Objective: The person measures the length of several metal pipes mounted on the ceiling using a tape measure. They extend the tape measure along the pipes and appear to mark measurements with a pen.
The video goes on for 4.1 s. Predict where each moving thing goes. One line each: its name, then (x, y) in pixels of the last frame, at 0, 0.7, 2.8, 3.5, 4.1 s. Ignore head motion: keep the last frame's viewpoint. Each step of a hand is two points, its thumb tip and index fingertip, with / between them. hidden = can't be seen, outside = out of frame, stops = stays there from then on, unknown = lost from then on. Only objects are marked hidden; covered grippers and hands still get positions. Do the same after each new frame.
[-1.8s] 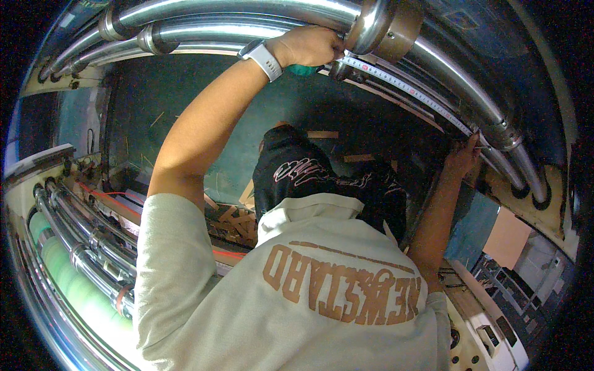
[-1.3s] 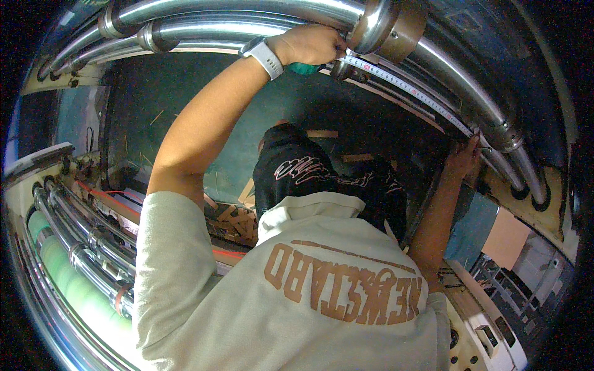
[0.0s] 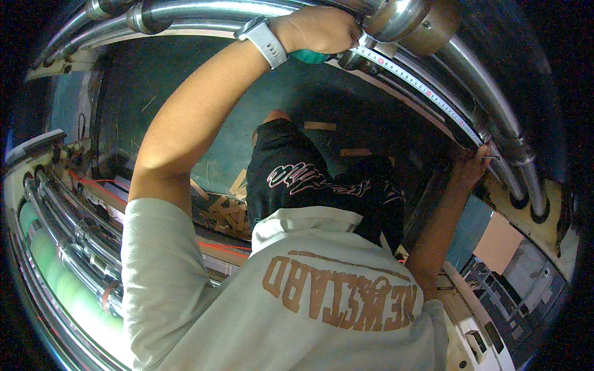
green tape measure with white blade: (411, 80) (400, 76) (405, 74) stops
metal hex key: (490, 157) (482, 145) stops
left hand: (350, 42)/(345, 38) (345, 42)/(340, 38) (348, 38)/(347, 34) (345, 35)/(340, 37) (340, 35)/(338, 34)
right hand: (476, 147)/(489, 141) (472, 139)/(475, 135) (479, 136)/(474, 132) stops

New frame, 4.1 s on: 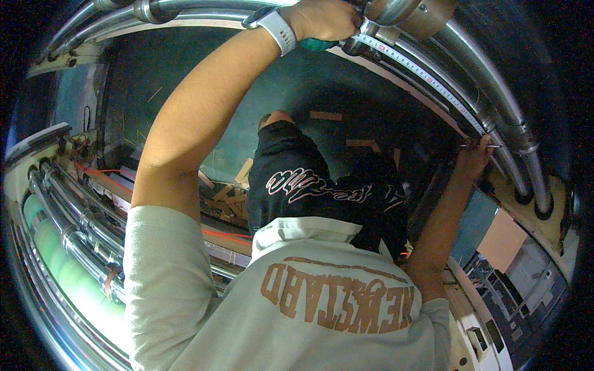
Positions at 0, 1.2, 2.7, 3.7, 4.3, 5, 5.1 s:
green tape measure with white blade: (414, 69) (422, 85) (426, 76) (418, 67) stops
metal hex key: (492, 147) hidden (498, 157) (462, 146) (457, 132) stops
left hand: (344, 30)/(342, 28) (348, 46)/(347, 44) (379, 42)/(371, 36) (374, 29)/(369, 25) (373, 28)/(367, 25) (372, 29)/(360, 27) (371, 28)/(359, 27)
right hand: (487, 137)/(485, 136) (481, 140)/(477, 140) (495, 153)/(494, 147) (486, 141)/(479, 136) (477, 134)/(464, 123) stops

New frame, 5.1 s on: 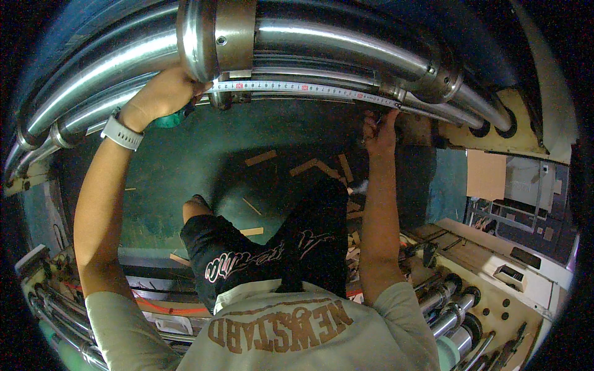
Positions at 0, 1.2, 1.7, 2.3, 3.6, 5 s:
green tape measure with white blade: (288, 87) (297, 86) (292, 83) (302, 82) (292, 90) (292, 85)
metal hex key: (375, 121) (421, 112) (422, 112) (426, 118) (381, 130) (421, 110)
left hand: (206, 84)/(198, 87) (212, 86)/(210, 87) (214, 86)/(212, 81) (214, 83)/(213, 82) (202, 90)/(197, 90) (210, 88)/(210, 87)
right hand: (398, 110)/(380, 106) (412, 107)/(413, 104) (411, 105)/(428, 101) (411, 110)/(415, 102) (401, 115)/(393, 115) (414, 102)/(413, 99)

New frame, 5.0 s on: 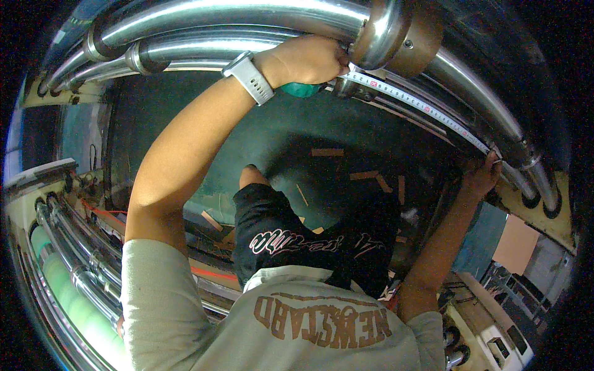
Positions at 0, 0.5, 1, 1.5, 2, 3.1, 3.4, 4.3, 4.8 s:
green tape measure with white blade: (408, 98) (409, 100) (288, 167) (253, 175) (276, 161) (431, 147) (469, 120) (458, 106) (454, 102)
metal hex key: (496, 162) (480, 159) (462, 155) (461, 156) (455, 154) (504, 195) (509, 201) (525, 204) (525, 200)
left hand: (346, 69)/(341, 68) (343, 73)/(338, 63) (240, 172)/(236, 172) (211, 196)/(205, 199) (228, 183)/(222, 186) (285, 108)/(276, 107) (351, 61)/(339, 56) (377, 51)/(364, 49) (372, 49)/(357, 48)
right hand: (493, 154)/(493, 150) (493, 161)/(486, 154) (467, 165)/(468, 163) (464, 164)/(466, 163) (459, 157)/(465, 158) (496, 174)/(492, 169) (518, 168)/(516, 166) (524, 171)/(527, 171) (526, 169)/(527, 167)

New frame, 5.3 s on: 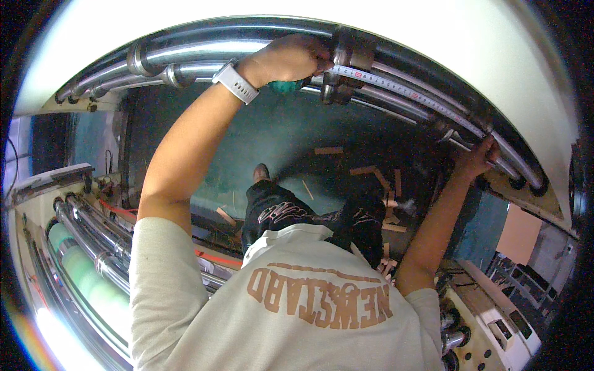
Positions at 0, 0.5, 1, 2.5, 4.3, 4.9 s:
green tape measure with white blade: (399, 88) (382, 112) (377, 105) (277, 104) (266, 68) (252, 72)
metal hex key: (491, 163) (467, 173) (465, 158) (420, 135) (410, 119) (415, 125)
left hand: (331, 66)/(320, 67) (317, 91)/(315, 92) (324, 92)/(319, 93) (211, 108)/(210, 110) (192, 70)/(198, 64) (177, 75)/(176, 76)
right hand: (490, 138)/(490, 136) (464, 143)/(464, 146) (454, 139)/(454, 140) (399, 113)/(402, 113) (396, 91)/(396, 98) (399, 94)/(400, 100)

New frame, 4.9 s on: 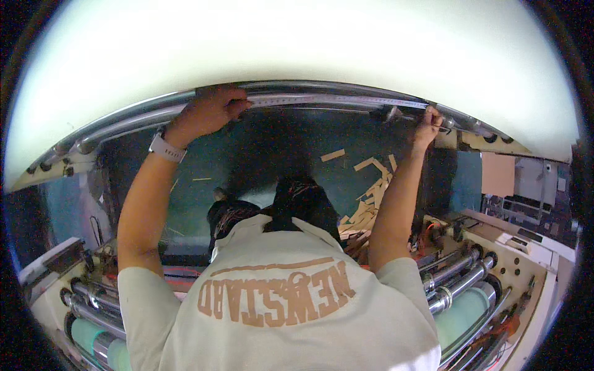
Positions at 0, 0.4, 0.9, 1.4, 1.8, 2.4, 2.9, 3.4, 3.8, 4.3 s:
green tape measure with white blade: (329, 98) (333, 100) (332, 101) (331, 101) (333, 101) (332, 100) (344, 100) (371, 97) (375, 96) (380, 96)
left hand: (249, 103)/(239, 105) (245, 106)/(238, 109) (245, 108)/(238, 111) (244, 109)/(238, 110) (246, 106)/(239, 110) (244, 108)/(236, 111) (255, 106)/(248, 109) (294, 93)/(281, 98) (287, 87)/(276, 89) (285, 88)/(277, 89)

